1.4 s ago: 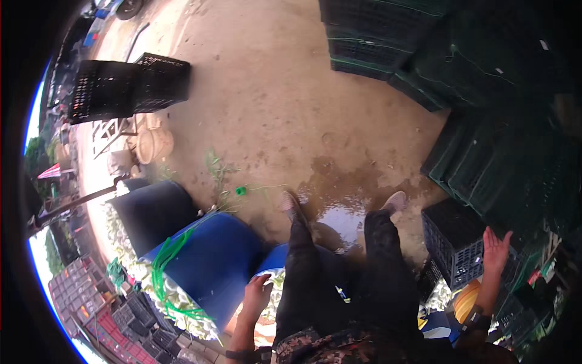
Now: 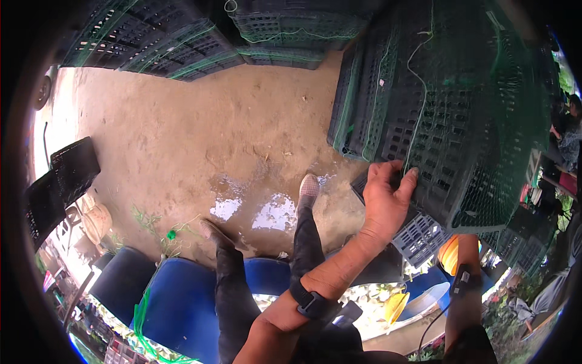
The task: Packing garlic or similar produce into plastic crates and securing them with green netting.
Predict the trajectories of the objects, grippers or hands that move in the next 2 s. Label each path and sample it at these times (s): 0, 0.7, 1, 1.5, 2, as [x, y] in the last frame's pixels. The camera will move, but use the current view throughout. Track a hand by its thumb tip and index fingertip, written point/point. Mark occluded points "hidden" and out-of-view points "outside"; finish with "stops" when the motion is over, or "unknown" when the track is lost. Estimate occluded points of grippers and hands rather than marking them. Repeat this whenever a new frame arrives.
black plastic crate covered with green netting: [464, 136] [455, 147] [448, 140] [450, 144] hidden
bright green netting bundle: [140, 320] [140, 320] [140, 320] [140, 320] [147, 339]
left hand: [412, 173]/[401, 167] [380, 164]/[366, 151] [358, 140]/[339, 133] [232, 240]/[231, 233] [160, 352]/[158, 354]

